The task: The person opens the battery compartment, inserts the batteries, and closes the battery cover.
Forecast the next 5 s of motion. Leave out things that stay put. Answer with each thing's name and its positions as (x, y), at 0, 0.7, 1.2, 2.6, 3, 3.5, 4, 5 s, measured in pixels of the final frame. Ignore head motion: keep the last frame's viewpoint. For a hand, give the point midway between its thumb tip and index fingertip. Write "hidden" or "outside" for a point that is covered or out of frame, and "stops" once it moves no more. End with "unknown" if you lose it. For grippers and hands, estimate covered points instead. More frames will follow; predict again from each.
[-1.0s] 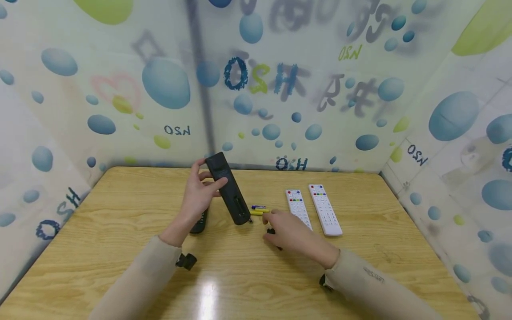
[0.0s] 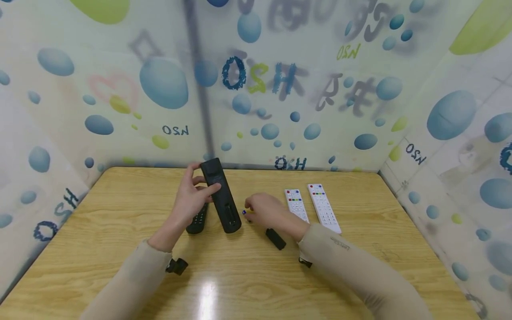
long black remote: (221, 196) (220, 199) (221, 199) (233, 200) (235, 200) (235, 199) (234, 197) (237, 193)
left hand: (208, 173) (206, 176) (207, 175) (221, 176) (222, 176) (222, 175) stops
right hand: (241, 213) (240, 215) (240, 212) (242, 210) (238, 214) (236, 218) (237, 214) (241, 202)

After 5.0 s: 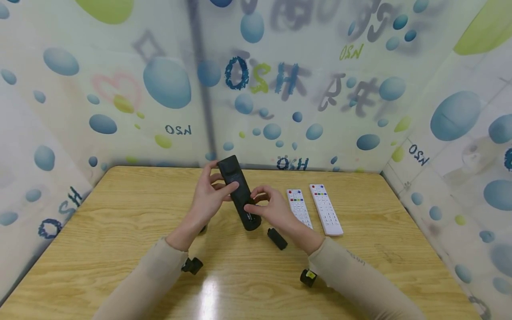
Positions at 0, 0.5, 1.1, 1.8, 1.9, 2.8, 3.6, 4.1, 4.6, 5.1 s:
blue battery: (249, 216) (249, 218) (248, 220) (242, 217) (242, 217) (238, 219) (238, 219) (240, 220) stops
blue battery: hidden hidden hidden (258, 206) (258, 206) hidden hidden (258, 197) stops

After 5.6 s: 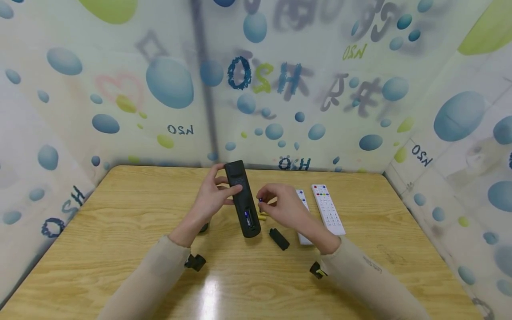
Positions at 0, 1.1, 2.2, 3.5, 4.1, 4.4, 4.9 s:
blue battery: (260, 203) (254, 211) stops
right hand: (253, 202) (251, 215) (252, 206) (254, 204) (265, 220) (267, 229) (267, 235)

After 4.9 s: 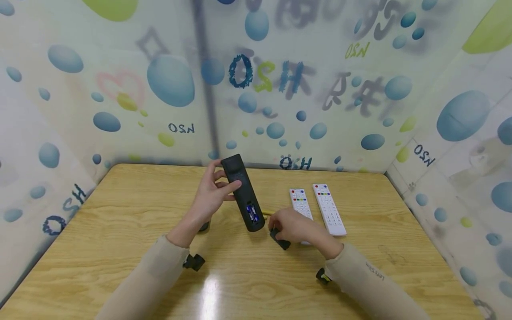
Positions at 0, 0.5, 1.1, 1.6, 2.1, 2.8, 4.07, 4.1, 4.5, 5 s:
long black remote: (242, 193) (243, 194) (244, 195) (246, 196) (248, 197) stops
black battery cover: (280, 239) (279, 238) (274, 227) (264, 218) (260, 220) (258, 223) (261, 223) (261, 223) (261, 222) hidden
right hand: (268, 235) (268, 231) (266, 219) (261, 209) (257, 211) (254, 213) (255, 201) (255, 201) (255, 201) (251, 208)

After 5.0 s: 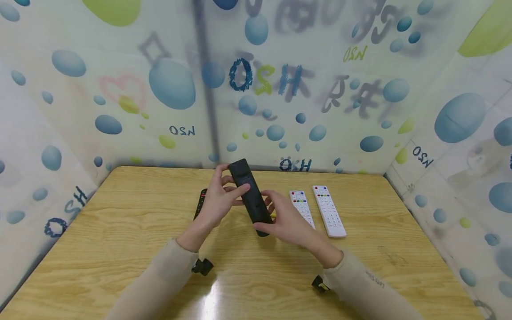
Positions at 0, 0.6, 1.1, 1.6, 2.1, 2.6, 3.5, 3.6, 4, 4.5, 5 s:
long black remote: (251, 197) (255, 196) (256, 194) (254, 195) (241, 195) (237, 202) (233, 208) (232, 209) stops
left hand: (237, 174) (244, 176) (247, 180) (248, 181) (240, 184) (236, 193) (233, 202) (232, 202) stops
right hand: (251, 209) (254, 207) (251, 204) (250, 206) (256, 210) (258, 225) (259, 227) stops

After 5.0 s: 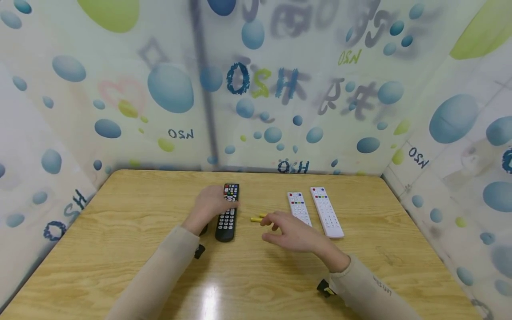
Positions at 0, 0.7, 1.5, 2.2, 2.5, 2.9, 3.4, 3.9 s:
short rounded black remote: (204, 228) (204, 228) (203, 214) (201, 214) (201, 209) (203, 205) (211, 196) (214, 192)
left hand: (226, 203) (209, 195) (204, 205) (201, 206) (202, 201) (204, 193) (210, 182) (213, 179)

